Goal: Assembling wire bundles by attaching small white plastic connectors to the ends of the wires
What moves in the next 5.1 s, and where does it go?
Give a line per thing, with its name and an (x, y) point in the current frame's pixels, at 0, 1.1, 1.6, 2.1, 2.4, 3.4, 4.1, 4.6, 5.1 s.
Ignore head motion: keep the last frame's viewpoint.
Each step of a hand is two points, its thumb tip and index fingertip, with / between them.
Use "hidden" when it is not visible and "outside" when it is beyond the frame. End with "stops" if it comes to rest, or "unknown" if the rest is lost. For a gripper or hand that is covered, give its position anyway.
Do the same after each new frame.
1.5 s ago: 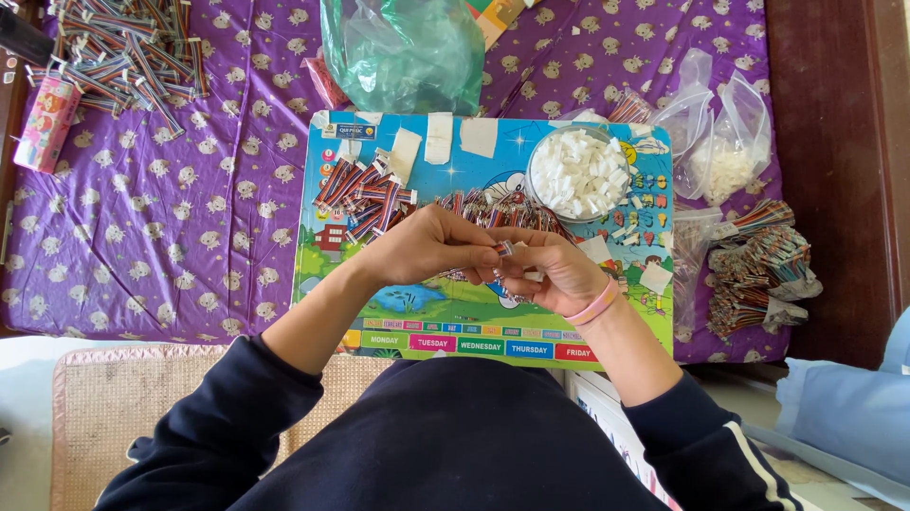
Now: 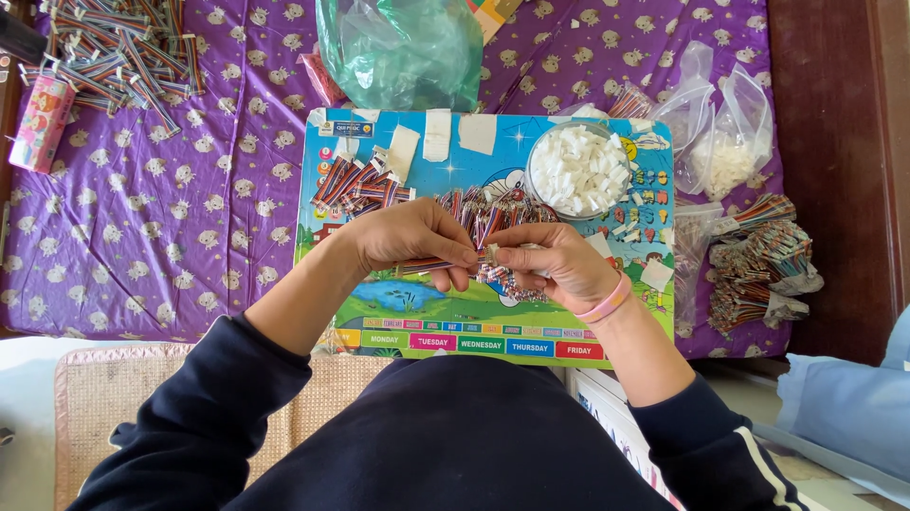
multicolored wire bundle: (434, 265) (439, 264) (453, 252) (451, 249) (458, 257) (470, 253) stops
left hand: (473, 266)/(481, 267) (473, 262)/(478, 267) (478, 255)/(477, 269) (479, 228)/(482, 251) (482, 241)/(487, 263) (474, 252)/(477, 267) (478, 241)/(465, 254) (472, 252)/(466, 258) (474, 250)/(474, 267)
right hand: (500, 258)/(491, 240) (481, 263)/(483, 253) (486, 253)/(489, 242) (486, 247)/(486, 237) (492, 254)/(489, 243) (487, 256)/(485, 246) (490, 245)/(491, 236) (481, 253)/(484, 245) (486, 253)/(488, 242)

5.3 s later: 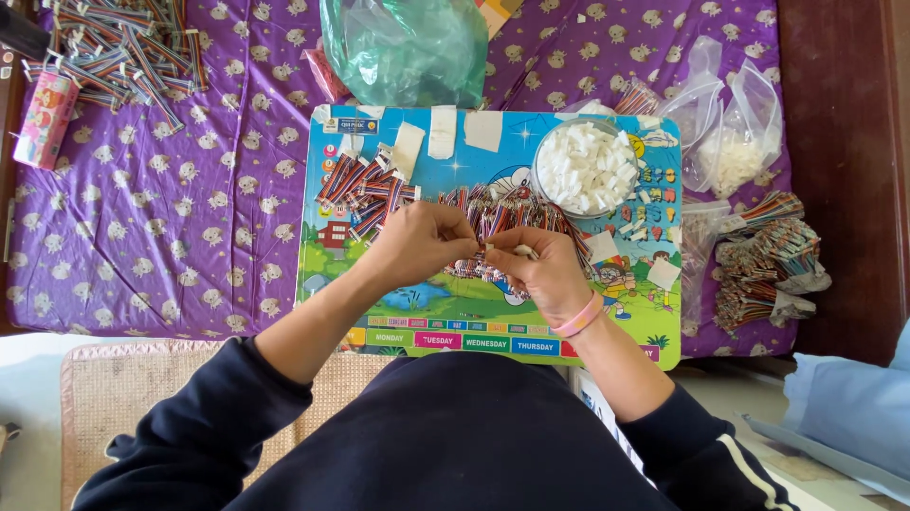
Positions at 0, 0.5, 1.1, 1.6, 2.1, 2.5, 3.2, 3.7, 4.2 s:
multicolored wire bundle: (469, 248) (430, 232) (380, 211) stops
multicolored wire bundle: hidden hidden (487, 244) (482, 239) (486, 273) (505, 236) (470, 258) (468, 258) (446, 260)
small white plastic connector: (483, 248) (413, 187) hidden hidden hidden hidden hidden hidden hidden
handful of white plastic connectors: (523, 251) (565, 240) hidden hidden hidden (541, 256) (533, 264) (540, 267) (543, 268)
left hand: (478, 243)/(473, 250) (416, 190)/(416, 185) (485, 234)/(481, 243) (496, 224)/(502, 231) (505, 242)/(518, 252) (493, 227)/(498, 230) (495, 247)/(502, 251) (495, 259)/(501, 261) (486, 259)/(489, 262)
right hand: (486, 254)/(487, 244) (559, 196)/(536, 203) (489, 250)/(479, 254) (485, 267)/(484, 267) (516, 215)/(506, 231) (521, 205)/(501, 204) (511, 238)/(500, 236) (504, 251)/(493, 242) (514, 247)/(503, 237)

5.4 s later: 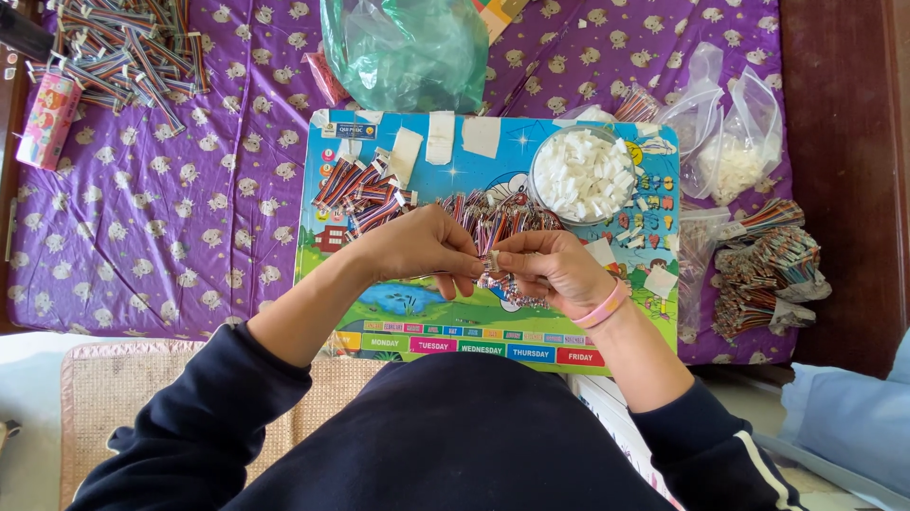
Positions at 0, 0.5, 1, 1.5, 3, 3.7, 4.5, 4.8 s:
multicolored wire bundle: (452, 267) (466, 265) (467, 257) (471, 253) (352, 215) stops
multicolored wire bundle: hidden hidden hidden hidden hidden (493, 257) (480, 251) (485, 285)
small white plastic connector: (492, 261) (484, 261) (482, 255) (484, 251) (369, 194) stops
handful of white plastic connectors: hidden hidden (523, 260) (526, 257) (544, 262) hidden hidden hidden
left hand: (478, 269)/(482, 275) (475, 266)/(478, 275) (470, 259)/(485, 268) (479, 260)/(485, 272) (498, 242)/(470, 264) (489, 245)/(479, 262) (494, 232)/(503, 242) (507, 265)/(507, 278)
right hand: (499, 260)/(492, 253) (487, 265)/(487, 258) (481, 259)/(483, 250) (487, 255)/(485, 246) (526, 233)/(515, 232) (489, 262)/(480, 266) (501, 270)/(498, 286) (507, 233)/(503, 247)

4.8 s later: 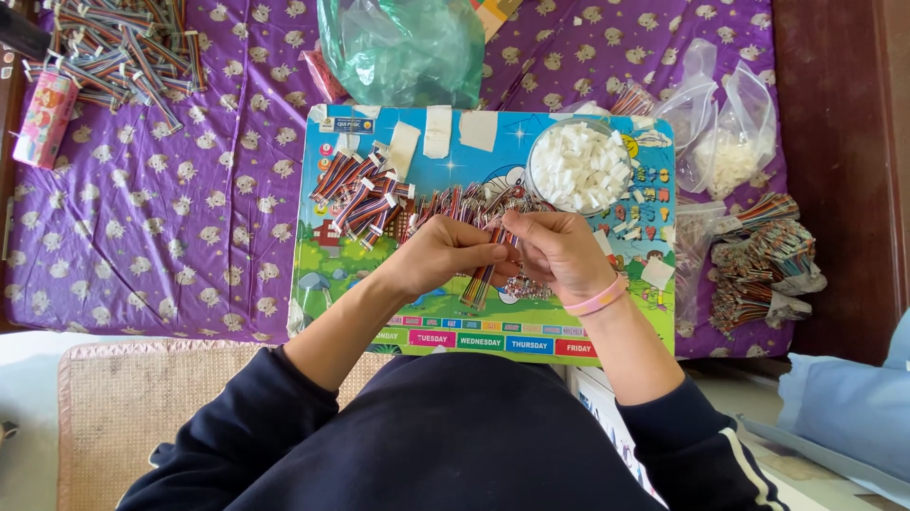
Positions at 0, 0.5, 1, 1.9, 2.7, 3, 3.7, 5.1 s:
multicolored wire bundle: (485, 273) (483, 272) (477, 275) (461, 268) (435, 274) (434, 273) (433, 275) (461, 264)
small white plastic connector: hidden hidden hidden (502, 244) (496, 260) (497, 259) (492, 263) (498, 253)
left hand: (507, 252)/(507, 265) (508, 258)/(509, 268) (503, 252)/(510, 259) (491, 257)/(501, 262) (481, 276)/(484, 279) (481, 272)/(485, 277) (477, 278)/(484, 280) (481, 244)/(491, 260)
right hand: (506, 221)/(502, 235) (512, 225)/(500, 230) (498, 219)/(494, 228) (507, 248)/(493, 238) (504, 265)/(492, 247) (505, 265)/(493, 247) (499, 265)/(488, 247) (501, 257)/(496, 245)

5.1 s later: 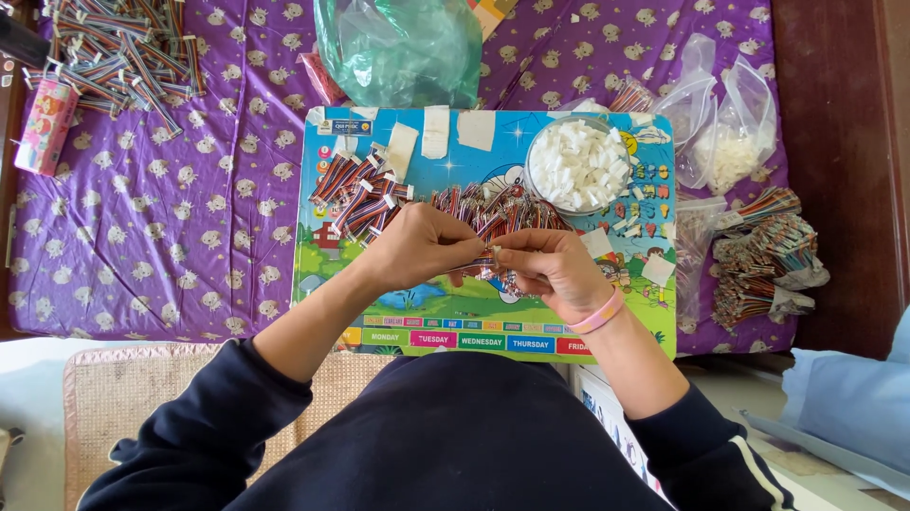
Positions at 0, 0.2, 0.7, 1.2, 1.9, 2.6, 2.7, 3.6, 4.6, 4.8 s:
multicolored wire bundle: (458, 265) (457, 265) (458, 269) (467, 265) (463, 244) (357, 208) stops
multicolored wire bundle: hidden hidden hidden hidden hidden hidden hidden (491, 222) (507, 243) (486, 248)
handful of white plastic connectors: hidden hidden hidden hidden hidden (554, 243) (553, 250) hidden hidden (524, 253)
left hand: (476, 246)/(487, 262) (472, 247)/(484, 260) (483, 252)/(490, 275) (472, 272)/(477, 286) (472, 249)/(471, 258) (486, 253)/(467, 249) (481, 247)/(461, 246) (498, 226)/(495, 239) (498, 233)/(500, 243) (478, 228)/(482, 235)
right hand: (498, 258)/(492, 246) (495, 258)/(490, 248) (497, 261)/(491, 249) (482, 269)/(478, 260) (485, 253)/(483, 242) (542, 195)/(526, 205) (536, 205)/(522, 212) (494, 240)/(483, 243) (502, 214)/(493, 212) (520, 226)/(499, 217)

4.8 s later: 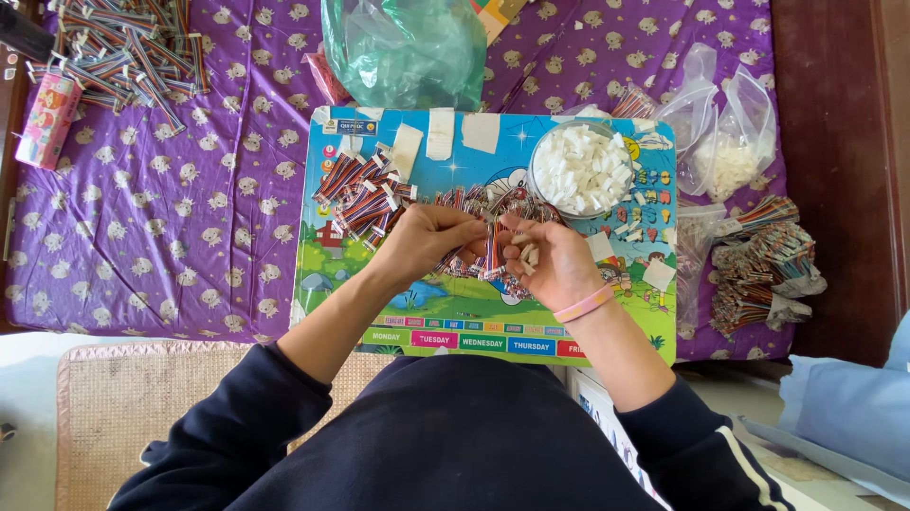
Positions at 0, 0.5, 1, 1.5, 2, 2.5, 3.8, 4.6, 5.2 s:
multicolored wire bundle: (492, 248) (461, 272) (462, 262) (446, 263) (440, 268) (460, 264) (474, 235) (369, 215) (369, 215)
handful of white plastic connectors: (529, 254) (534, 258) (540, 262) (546, 267) hidden hidden hidden hidden hidden
left hand: (484, 228)/(488, 236) (493, 254)/(498, 265) (489, 254)/(493, 263) (483, 258)/(487, 268) (483, 269)/(486, 273) (483, 262)/(487, 269) (475, 233)/(478, 253) (485, 243)/(480, 260) (488, 209)/(499, 216)
right hand: (525, 228)/(504, 218) (503, 243)/(489, 235) (499, 251)/(490, 241) (510, 251)/(498, 239) (505, 260)/(494, 248) (500, 256)/(494, 245) (492, 239)/(488, 232) (493, 254)/(484, 263) (486, 268)/(485, 274)

